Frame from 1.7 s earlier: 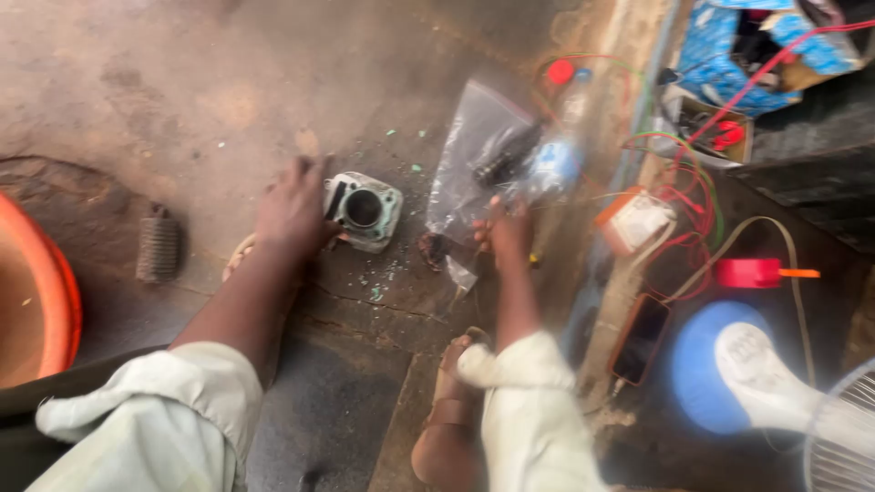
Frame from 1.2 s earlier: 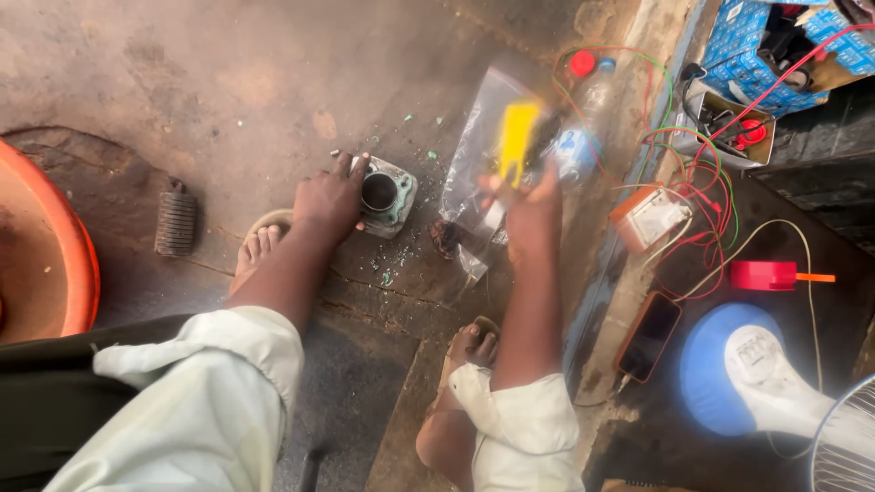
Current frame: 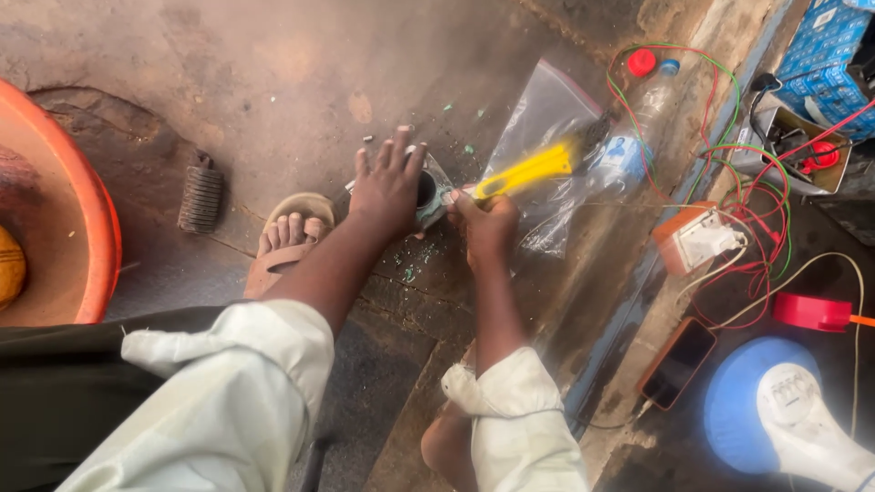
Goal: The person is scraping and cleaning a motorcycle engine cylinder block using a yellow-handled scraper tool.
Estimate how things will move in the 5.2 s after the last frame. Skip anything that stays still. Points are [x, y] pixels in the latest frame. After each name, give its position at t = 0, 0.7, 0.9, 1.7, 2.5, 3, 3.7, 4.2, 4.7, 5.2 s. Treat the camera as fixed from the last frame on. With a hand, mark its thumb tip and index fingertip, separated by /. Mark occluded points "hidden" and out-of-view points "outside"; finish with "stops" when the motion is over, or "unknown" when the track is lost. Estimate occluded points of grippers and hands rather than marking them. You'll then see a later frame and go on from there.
yellow-handled scraper: [518, 175] [510, 168] [509, 168] [501, 167] [489, 164] [494, 168] [496, 170] [496, 171] [492, 171] [497, 166]
right hand: [457, 193]/[462, 189] [453, 194]/[456, 190] [449, 194]/[453, 192] [449, 195]/[456, 194] [446, 195]/[451, 193] [448, 195]/[451, 195] [448, 198]/[451, 196] [444, 197]/[447, 197] stops

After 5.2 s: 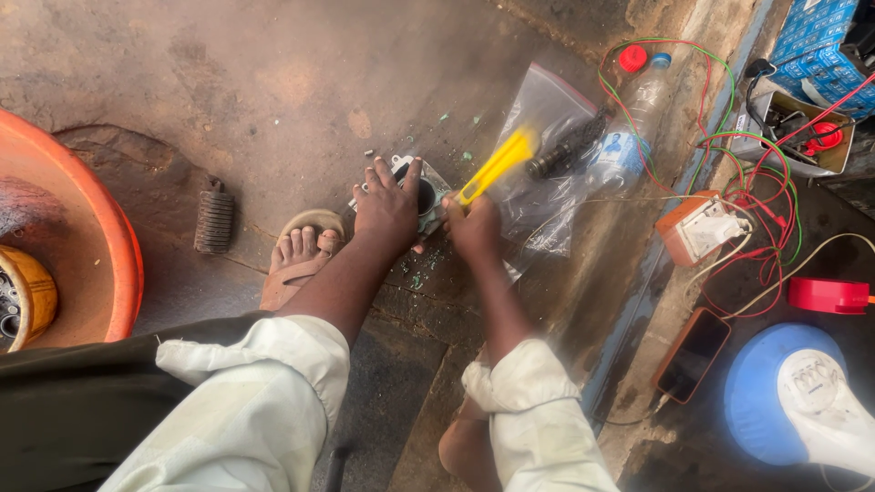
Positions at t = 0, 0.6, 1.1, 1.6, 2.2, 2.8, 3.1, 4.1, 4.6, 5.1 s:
yellow-handled scraper: [494, 169] [490, 179] [489, 185] [491, 187] [490, 191] [490, 181] [509, 189] [504, 187] [504, 193] [496, 191]
left hand: [421, 248]/[412, 155] [420, 247]/[413, 156] [420, 246]/[411, 155] [421, 247]/[412, 157] [421, 250]/[411, 158] [391, 203]/[412, 157] [396, 240]/[386, 171] [402, 259]/[402, 156] [400, 237]/[410, 155] [406, 276]/[403, 156]

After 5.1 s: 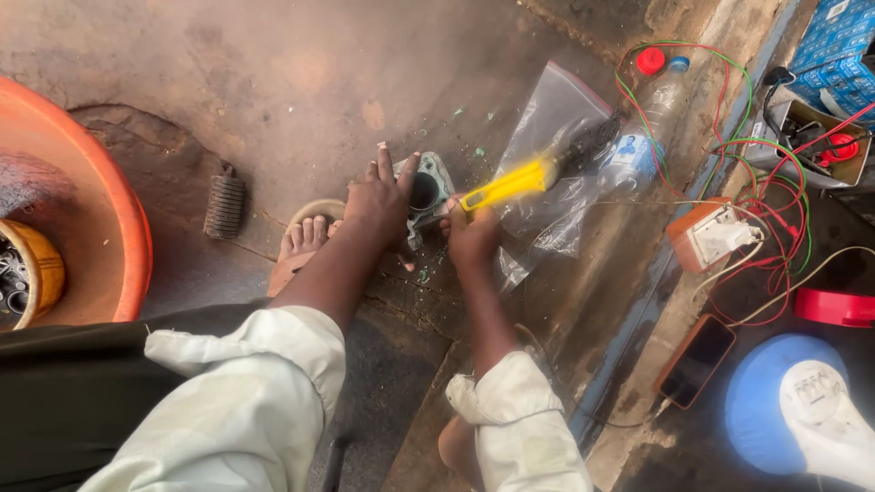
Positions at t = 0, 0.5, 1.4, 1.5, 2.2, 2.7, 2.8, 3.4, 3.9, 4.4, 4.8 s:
yellow-handled scraper: [503, 187] [485, 192] [498, 183] [505, 180] [492, 184] [501, 194] [491, 207] [501, 216] [501, 200] stops
left hand: [408, 270]/[410, 149] [411, 261]/[407, 157] [397, 255]/[407, 153] stops

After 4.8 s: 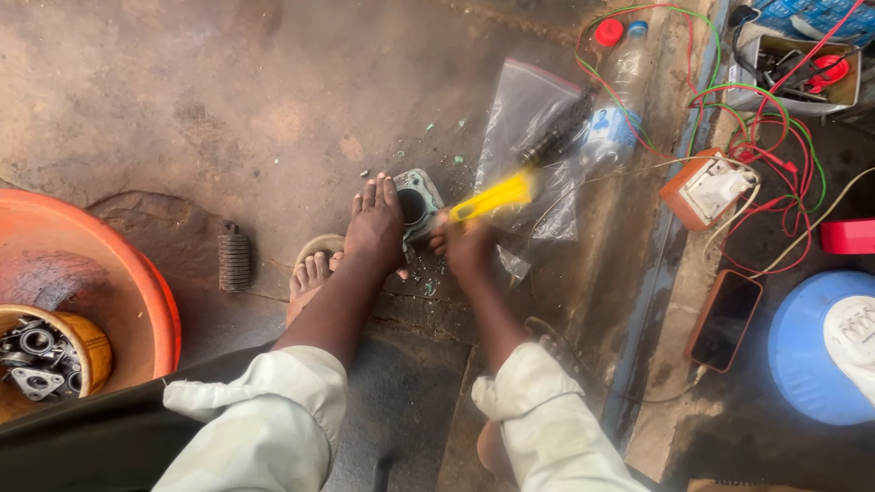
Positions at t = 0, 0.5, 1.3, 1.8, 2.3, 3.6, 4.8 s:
yellow-handled scraper: [488, 200] [492, 181] [489, 186] [487, 190] [494, 201] [497, 188] [491, 215]

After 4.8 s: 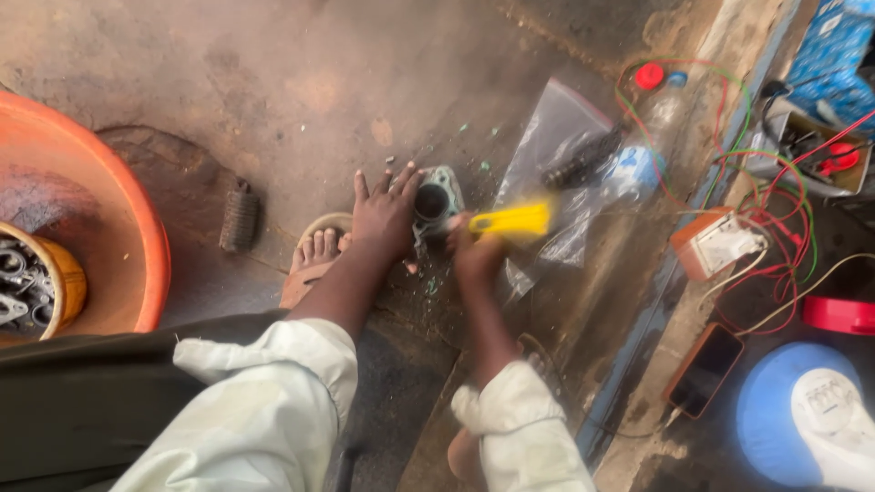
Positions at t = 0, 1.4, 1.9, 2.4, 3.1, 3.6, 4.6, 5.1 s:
yellow-handled scraper: [506, 220] [503, 215] [503, 200] [493, 193] [511, 200] [512, 206] [513, 211] [498, 225]

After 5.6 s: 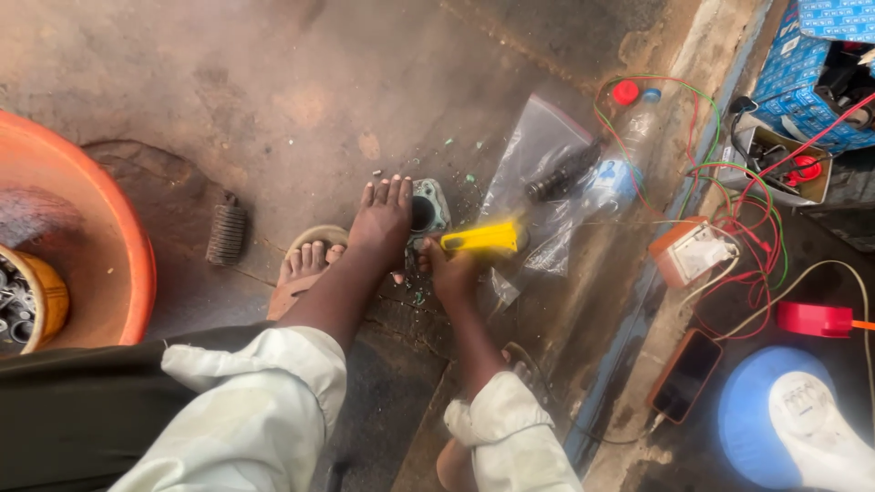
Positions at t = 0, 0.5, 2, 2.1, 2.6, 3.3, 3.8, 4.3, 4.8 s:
yellow-handled scraper: [477, 239] [483, 229] [487, 217] [498, 213] [494, 209] [499, 205] [507, 210] [490, 214] [481, 211]
right hand: [434, 236]/[435, 236] [439, 233]/[438, 232] [453, 222]/[460, 226] [452, 222]/[458, 230] [449, 221]/[457, 233] [451, 217]/[458, 227] [454, 214]/[467, 226] [447, 214]/[465, 227] [443, 210]/[463, 218]

